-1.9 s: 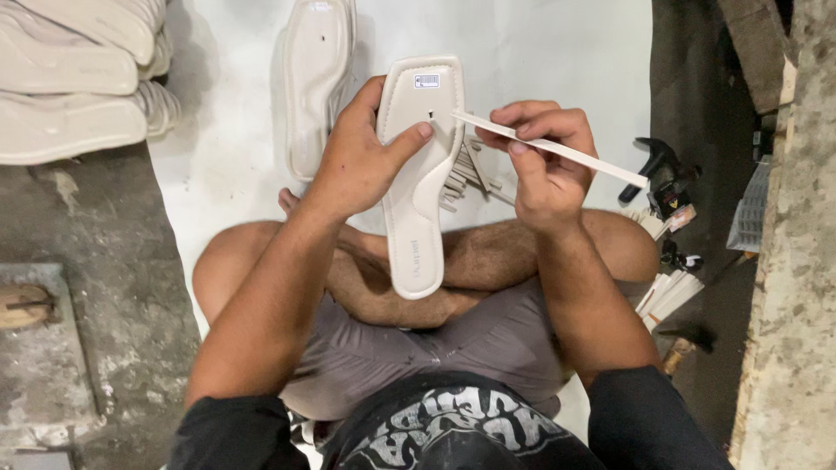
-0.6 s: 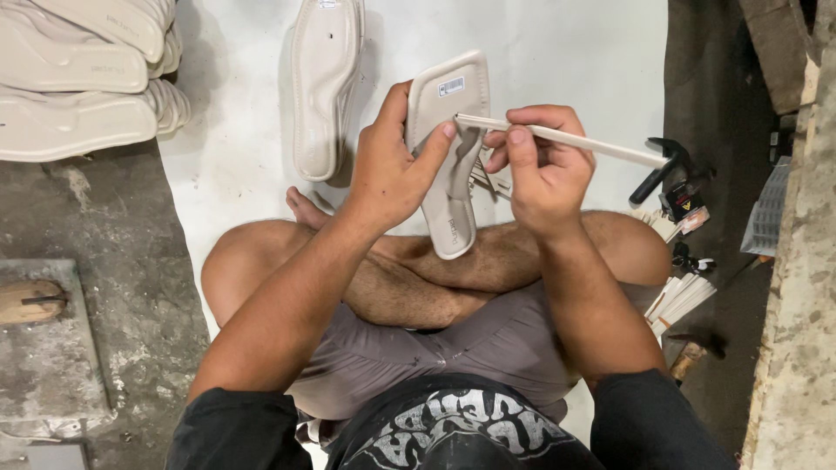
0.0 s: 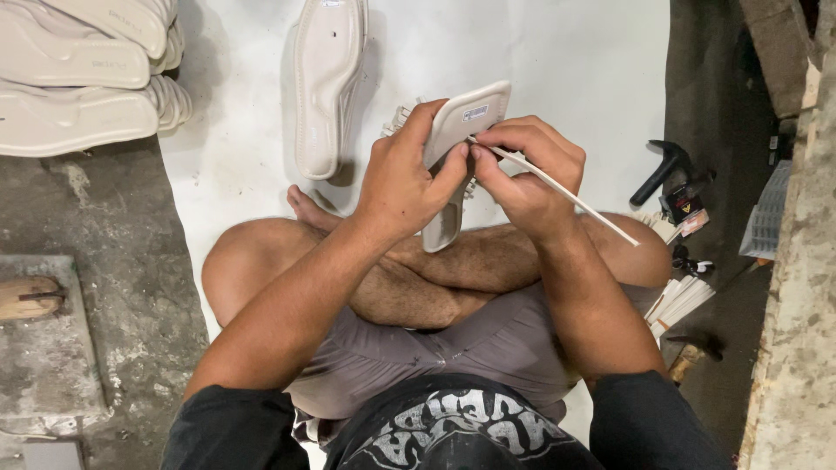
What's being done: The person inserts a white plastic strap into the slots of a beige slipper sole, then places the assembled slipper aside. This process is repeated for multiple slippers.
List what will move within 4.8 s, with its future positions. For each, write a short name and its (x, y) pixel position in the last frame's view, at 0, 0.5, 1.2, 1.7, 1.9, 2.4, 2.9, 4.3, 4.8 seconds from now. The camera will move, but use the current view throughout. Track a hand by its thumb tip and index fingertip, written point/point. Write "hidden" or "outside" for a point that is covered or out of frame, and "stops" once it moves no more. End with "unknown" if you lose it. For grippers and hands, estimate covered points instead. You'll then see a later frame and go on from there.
beige slipper sole: (455, 150) (477, 144) (457, 135) (458, 136) (461, 113) (455, 132) (384, 166) hidden hidden
white plastic strap: (555, 185) (583, 180) (549, 160) (551, 132) (568, 116) (531, 127) (416, 99) hidden hidden
rubber-banded bundle of straps: (679, 303) (679, 303) (679, 303) (679, 303) (679, 303) (679, 303) (655, 308) (500, 126) (494, 127)
left hand: (464, 148)/(454, 102) (481, 160)/(478, 123) (466, 136)/(456, 97) (468, 141)/(464, 98) (462, 123)/(457, 82) (453, 145)/(449, 113) (362, 137)/(366, 147) unknown
right hand: (477, 149)/(485, 136) (497, 141)/(506, 139) (478, 122)/(483, 112) (471, 113)/(473, 101) (480, 106)/(487, 96) (476, 137)/(483, 123) (644, 296)/(659, 301) (511, 115)/(514, 107) (504, 118)/(508, 110)

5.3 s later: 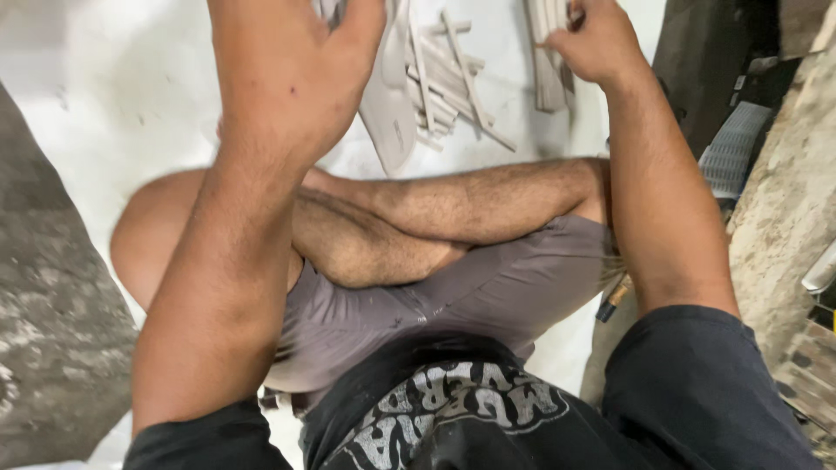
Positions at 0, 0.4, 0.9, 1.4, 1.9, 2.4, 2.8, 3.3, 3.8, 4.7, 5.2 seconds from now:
beige slipper sole: (387, 91) (460, 56) (489, 79) (495, 77) (484, 129) (485, 146) (503, 113) (514, 39) (538, 43) (444, 43) (446, 38)
white plastic strap: hidden (598, 77) (629, 87) hidden hidden hidden hidden outside outside outside outside
rubber-banded bundle of straps: (549, 50) (655, 50) stops
left hand: outside/(343, 6) (488, 54)/outside (519, 81)/(531, 23) (526, 84)/(516, 30) (525, 102)/(532, 40) (523, 116)/(529, 62) (522, 101)/(513, 56) (531, 91)/(555, 69) (509, 75)/(555, 26) (430, 25)/outside outside
right hand: (545, 43)/(565, 23) (500, 66)/(512, 37) (531, 66)/(526, 53) (596, 22)/(593, 12) (546, 112)/(547, 72) (542, 116)/(544, 83) (573, 95)/(605, 37) (556, 65)/(574, 39) (543, 61)/(547, 50) (560, 72)/(546, 69) (502, 91)/(482, 81)

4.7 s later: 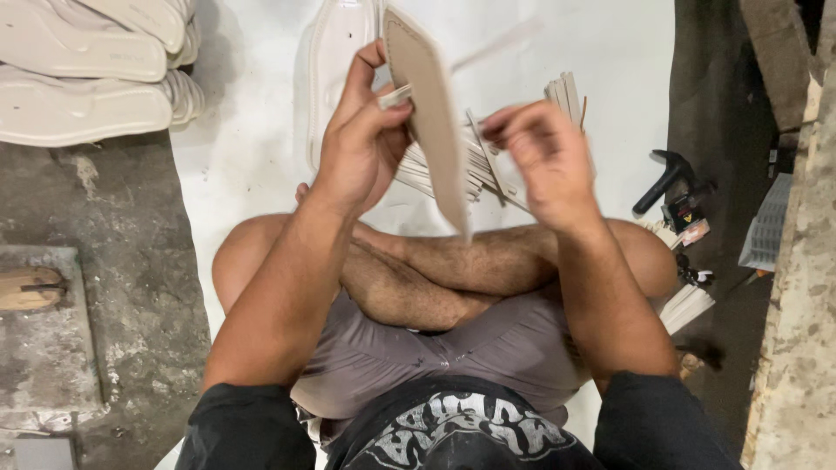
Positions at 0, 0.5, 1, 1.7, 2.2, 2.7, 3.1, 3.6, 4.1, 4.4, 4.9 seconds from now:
beige slipper sole: (431, 117) (436, 113) (452, 182) (444, 184) (415, 76) (484, 60) (551, 44) (653, 19) stops
white plastic strap: (477, 57) (538, 22) (406, 117) (401, 109) (387, 23) hidden hidden hidden hidden hidden hidden
beige slipper sole: (334, 59) (334, 59) (334, 59) (334, 59) (334, 59) (343, 68) (338, 72) (364, 104) (579, 178) (662, 167) (603, 127)
white plastic strap: hidden hidden hidden hidden hidden (475, 138) (473, 111) (493, 115) (484, 113) (500, 104) (519, 114)
left hand: (407, 108)/(402, 54) (361, 66)/(406, 49) (456, 139)/(470, 118) (458, 134)/(470, 117) (389, 43)/(374, 25) (335, 47)/(284, 14) (334, 43)/(291, 14) (358, 34)/outside (458, 85)/(460, 59) (480, 106)/(485, 42) (489, 120)/(491, 76)
right hand: (507, 132)/(503, 130) (474, 148)/(461, 142) (498, 130)/(499, 111) (501, 133)/(492, 113) (470, 174)/(470, 148) unknown

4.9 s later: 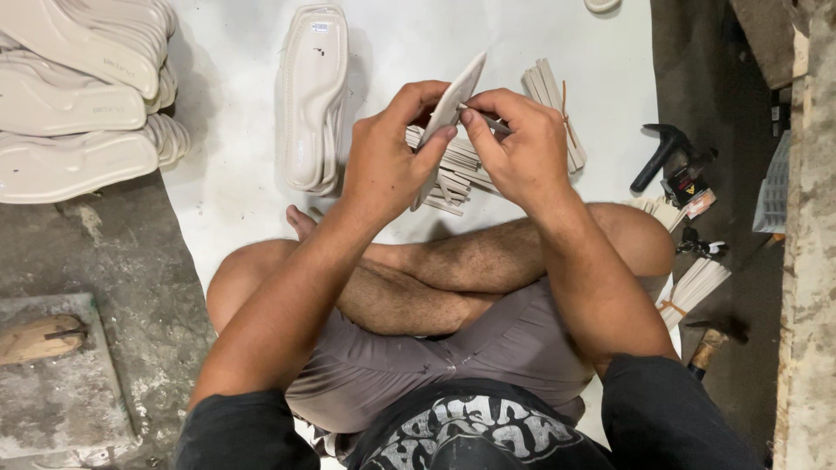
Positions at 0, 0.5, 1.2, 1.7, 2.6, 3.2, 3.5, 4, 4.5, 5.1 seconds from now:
beige slipper sole: (444, 124) (455, 116) (459, 107) (455, 109) (431, 140) (430, 119) (437, 162) (437, 164) (416, 49) (493, 31)
white plastic strap: (483, 117) (487, 112) (498, 113) (492, 117) (481, 126) (486, 117) (394, 90) (392, 76) outside hidden
left hand: (454, 128)/(449, 87) (457, 131)/(454, 85) (460, 145)/(460, 85) (454, 147)/(465, 91) (427, 111)/(435, 88) (425, 109)/(401, 57) (439, 117)/(438, 82) (446, 114)/(459, 102) (341, 52)/(298, 27) (327, 90)/(277, 47)
right hand: (466, 111)/(469, 104) (464, 106)/(463, 96) (466, 103)/(463, 94) (462, 111)/(467, 104) (458, 120)/(461, 108) (515, 80)/(488, 99) (491, 110)/(488, 88) (476, 116)/(471, 101) (462, 109)/(463, 90) (467, 103)/(472, 97)

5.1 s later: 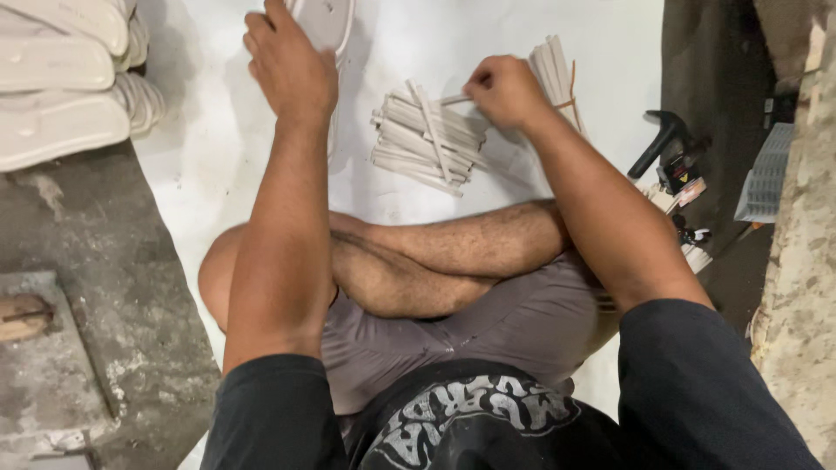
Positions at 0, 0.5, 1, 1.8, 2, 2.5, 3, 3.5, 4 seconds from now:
beige slipper sole: (510, 7) outside stops
beige slipper sole: (327, 39) (351, 111) (400, 121) (431, 121) (429, 135) (431, 119) (436, 112) (460, 111) (448, 129)
white plastic strap: (455, 99) (467, 95) (492, 78) (538, 59) (523, 63) (562, 50) (546, 112) (553, 142) (536, 137)
left hand: (328, 59)/(277, 6) (372, 47)/(376, 18) (415, 82)/(418, 48) (436, 85)/(429, 61) (444, 89)/(433, 69) (438, 84)/(422, 45) (450, 86)/(428, 47) (473, 112)/(466, 79) (461, 116)/(451, 75)
right hand: (470, 87)/(476, 82) (475, 79)/(473, 77) (527, 56)/(526, 49) (576, 46)/(571, 31) (558, 52)/(559, 31) (542, 37)/(544, 21) (488, 94)/(493, 79) (483, 91)/(498, 91) (473, 95)/(478, 84)

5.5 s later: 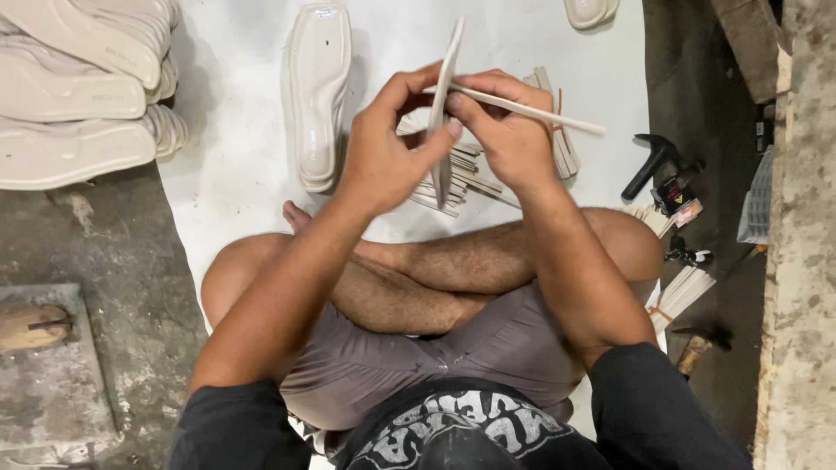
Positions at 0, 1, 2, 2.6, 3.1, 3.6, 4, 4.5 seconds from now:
beige slipper sole: (441, 111) (436, 141) (417, 145) (562, 1) outside outside stops
white plastic strap: (522, 110) (519, 120) (381, 43) hidden hidden hidden hidden hidden
beige slipper sole: (317, 94) (317, 94) (317, 94) (317, 94) (321, 88) (339, 101) (407, 106) (431, 96)
white plastic strap: hidden hidden hidden hidden (446, 128) (484, 47) (553, 90) (531, 131)
left hand: (442, 120)/(440, 71) (411, 100)/(429, 73) (416, 116)/(431, 92) (351, 92)/(298, 52) (323, 75)/(295, 41) (336, 55)/(304, 23) (410, 97)/(392, 76) (441, 110)/(430, 65)
right hand: (454, 97)/(452, 85) (458, 103)/(462, 105) (470, 89)/(465, 67) (542, 22)/outside (456, 126)/(456, 121) (483, 90)/(493, 81) (485, 94)/(493, 89) (463, 91)/(471, 77)

